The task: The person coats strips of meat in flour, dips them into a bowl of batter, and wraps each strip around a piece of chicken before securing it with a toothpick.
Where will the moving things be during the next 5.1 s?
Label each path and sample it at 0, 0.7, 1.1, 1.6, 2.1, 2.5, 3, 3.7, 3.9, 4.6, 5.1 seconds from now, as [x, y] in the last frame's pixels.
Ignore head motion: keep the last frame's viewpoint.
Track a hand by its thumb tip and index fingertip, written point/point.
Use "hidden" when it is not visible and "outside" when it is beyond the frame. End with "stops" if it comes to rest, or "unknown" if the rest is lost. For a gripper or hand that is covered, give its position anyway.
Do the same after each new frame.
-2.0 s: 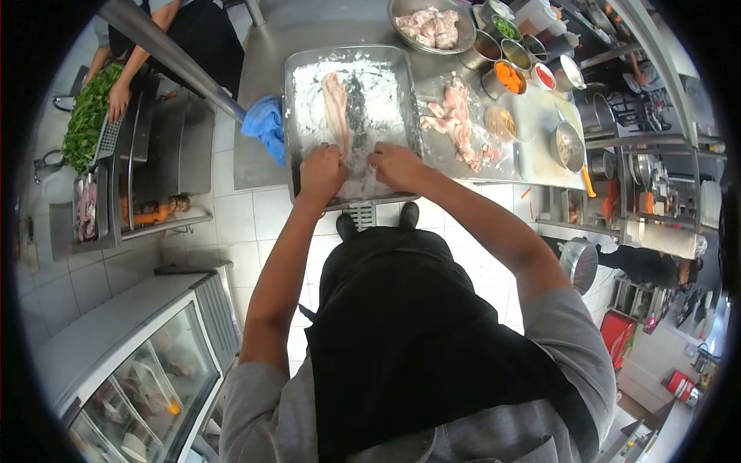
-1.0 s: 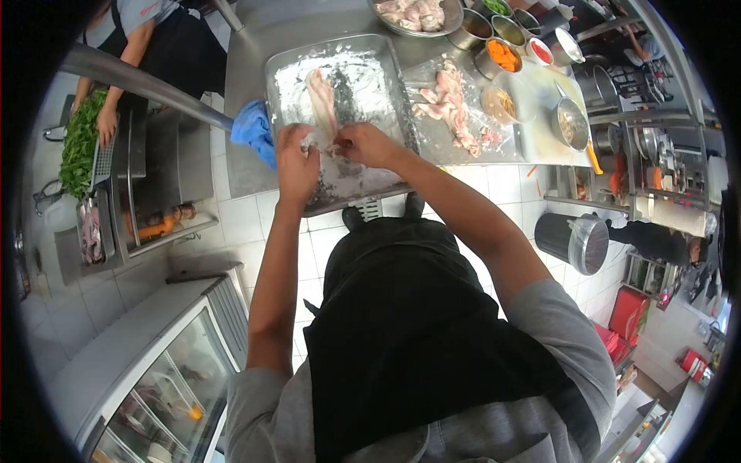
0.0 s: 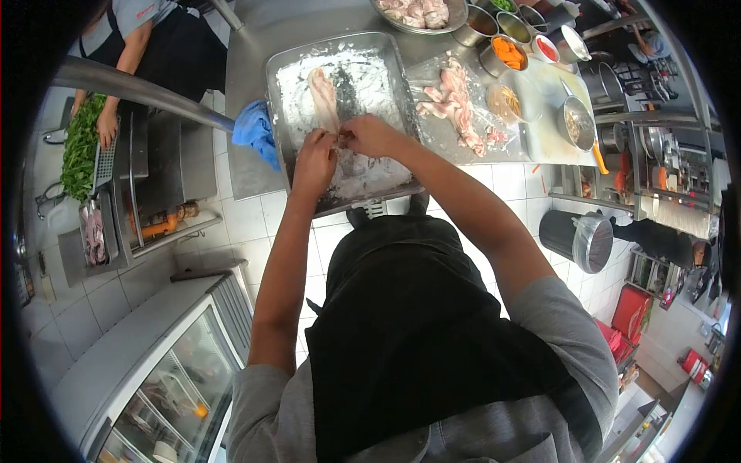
bacon strip for a chicken roll: [325, 104] [324, 98] [323, 94] [323, 91] [323, 90] [324, 93] [319, 86] [320, 84] [320, 80] [341, 84] [384, 98]
left hand: [332, 150]/[336, 135] [327, 137]/[328, 123] [324, 127]/[326, 119] [323, 119]/[325, 108] [315, 116]/[320, 103] [315, 112]/[320, 101] [313, 107]/[315, 93] [314, 87]/[316, 68] [313, 86]/[314, 72] [329, 95]/[326, 82] [363, 103]/[356, 89]
right hand: [345, 141]/[345, 134] [343, 136]/[342, 123] [342, 128]/[339, 116] [338, 115]/[336, 107] [338, 109]/[333, 102] [340, 105]/[338, 97] [333, 104]/[328, 95] [329, 86]/[323, 75] [330, 83]/[324, 71] [358, 76]/[352, 72] [407, 94]/[397, 87]

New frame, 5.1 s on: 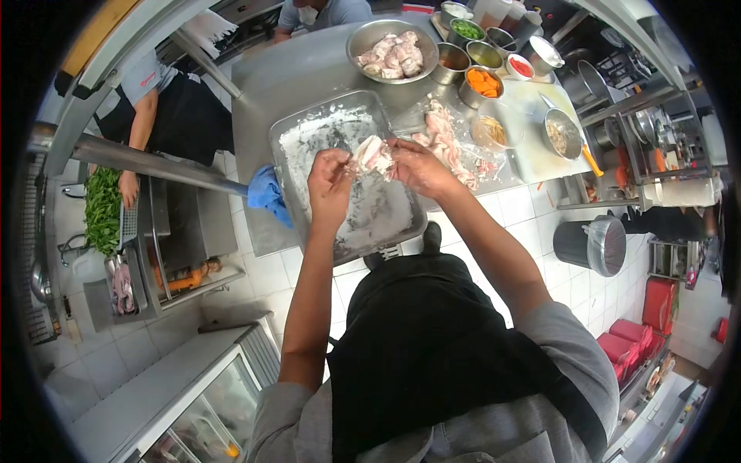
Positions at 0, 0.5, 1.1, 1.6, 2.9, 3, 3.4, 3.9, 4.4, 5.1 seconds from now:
bacon strip for a chicken roll: [372, 156] [388, 158] [394, 162] [395, 173] [372, 178] [368, 178] [372, 184] [376, 174] [373, 174] [373, 184]
wooden toothpick: hidden hidden hidden hidden hidden hidden hidden [504, 106] [404, 167] [393, 184]
left hand: [354, 163]/[345, 152] [379, 169]/[370, 160] [380, 181]/[374, 178] [385, 183]/[379, 174] [368, 178]/[360, 167] [364, 178]/[362, 168] [363, 177]/[365, 170] [373, 178]/[377, 166] [371, 177]/[372, 162] [373, 189]/[370, 170]
right hand: [391, 149]/[383, 142] [403, 153]/[396, 142] [407, 159]/[402, 148] [414, 160]/[407, 152] [539, 138]/[536, 131] [530, 138]/[525, 132] [489, 128]/[489, 124] [502, 114]/[499, 107] [409, 175]/[409, 162] [393, 198]/[399, 188]

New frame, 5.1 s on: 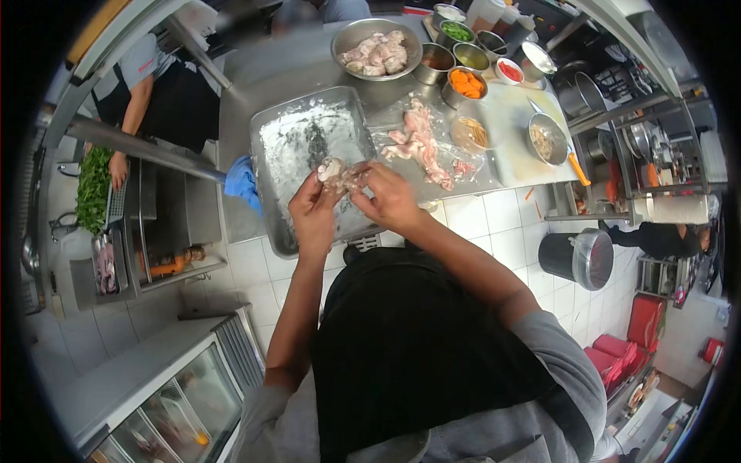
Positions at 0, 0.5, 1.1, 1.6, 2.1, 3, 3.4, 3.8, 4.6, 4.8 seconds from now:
bacon strip for a chicken roll: [335, 175] [354, 164] [366, 36] hidden hidden hidden hidden hidden hidden hidden
thin raw bacon strip: hidden hidden hidden [419, 145] [426, 140] [365, 142] [293, 165] [298, 174] [303, 166] [306, 166]
wooden toothpick: [353, 176] [370, 164] hidden hidden hidden hidden hidden hidden hidden hidden
left hand: [335, 180]/[334, 161] [351, 169]/[351, 154] [370, 41]/[360, 28] [411, 146]/[409, 137] [409, 134]/[409, 127] [340, 142]/[338, 134] [273, 144]/[271, 140] [292, 146]/[297, 135] [295, 128]/[300, 118] [300, 165]/[298, 156]
right hand: [353, 190]/[358, 179] [371, 173]/[373, 166] [482, 172]/[483, 164] [462, 181]/[461, 172] [461, 175]/[459, 165] [395, 146]/[385, 138] [326, 186]/[324, 184] [314, 204]/[315, 202] [324, 238]/[334, 234] [339, 237]/[348, 233]

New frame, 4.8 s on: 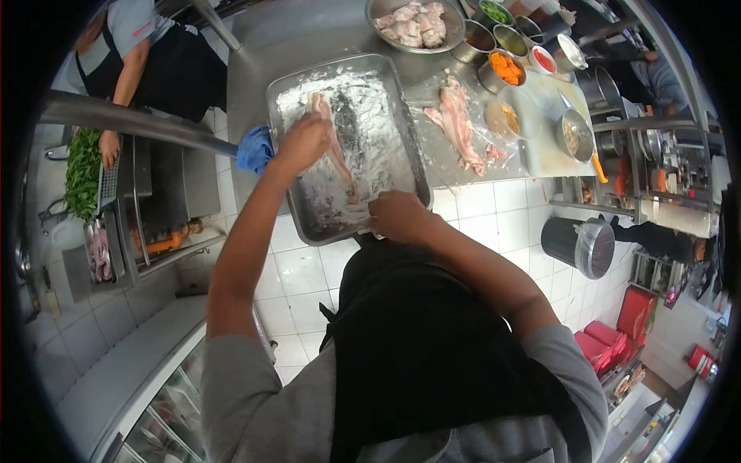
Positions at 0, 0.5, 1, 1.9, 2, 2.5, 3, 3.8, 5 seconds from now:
wide raw bacon strip: hidden hidden [458, 131] [460, 131] [456, 131] [457, 130] [467, 131] [462, 56] [363, 95]
left hand: [328, 138]/[325, 128] [412, 155]/[417, 142] [452, 128]/[443, 130] [460, 121]/[455, 119] [461, 121]/[455, 118] [466, 121]/[460, 119] [466, 150]/[464, 143] [457, 72]/[441, 46] [366, 66]/[362, 68]
right hand: [372, 221]/[381, 215] [471, 152]/[475, 144] [475, 158]/[478, 150] [482, 146]/[484, 135] [474, 139]/[477, 131] [469, 130]/[472, 128] [479, 120]/[476, 118] [478, 33]/[473, 28] [368, 129]/[374, 126]

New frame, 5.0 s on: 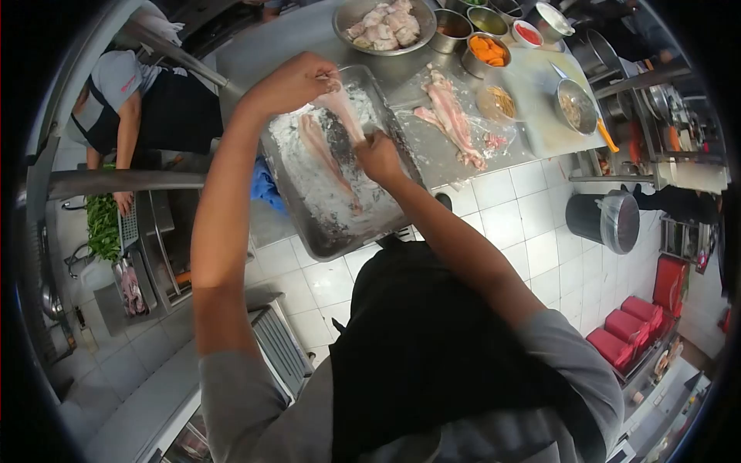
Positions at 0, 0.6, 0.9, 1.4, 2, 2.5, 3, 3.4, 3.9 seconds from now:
wide raw bacon strip: [344, 110] [249, 119] [248, 131] [310, 128] [360, 142] [361, 144] [364, 147] [369, 155] [367, 158]
left hand: [332, 85]/[331, 86] [233, 96]/[240, 92] [237, 105]/[239, 103] [289, 94]/[291, 95] [344, 100]/[346, 99] [345, 92]/[350, 86] [354, 107]/[360, 98] [362, 145]/[361, 135] [434, 119]/[435, 111]
right hand: [358, 142]/[364, 137] [345, 117]/[339, 107] [378, 179]/[361, 173] [341, 164]/[333, 154] [378, 182]/[382, 177] [389, 207]/[388, 196] [388, 182]/[387, 175] [383, 198]/[380, 192] [463, 144]/[467, 127]

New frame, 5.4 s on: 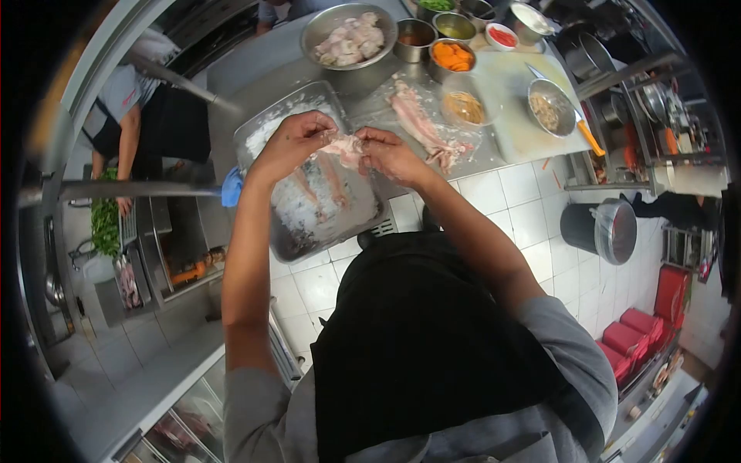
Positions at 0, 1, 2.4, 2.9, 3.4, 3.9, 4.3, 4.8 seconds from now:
ragged raw bacon strip: [343, 148] [297, 173] [260, 166] [266, 169] [289, 171] [293, 172] [290, 170] [276, 163]
left hand: [331, 134]/[332, 130] [280, 152]/[288, 162] [234, 160]/[236, 157] [235, 154]/[237, 150] [276, 144]/[277, 145] [280, 145]/[284, 144] [279, 140]/[277, 134] [318, 168]/[331, 166]
right hand: [359, 144]/[352, 140] [321, 163]/[320, 158] [297, 161]/[293, 155] [315, 178]/[312, 174] [312, 197]/[315, 192] [311, 200]/[319, 195] [308, 208]/[316, 203] [328, 208]/[323, 198]

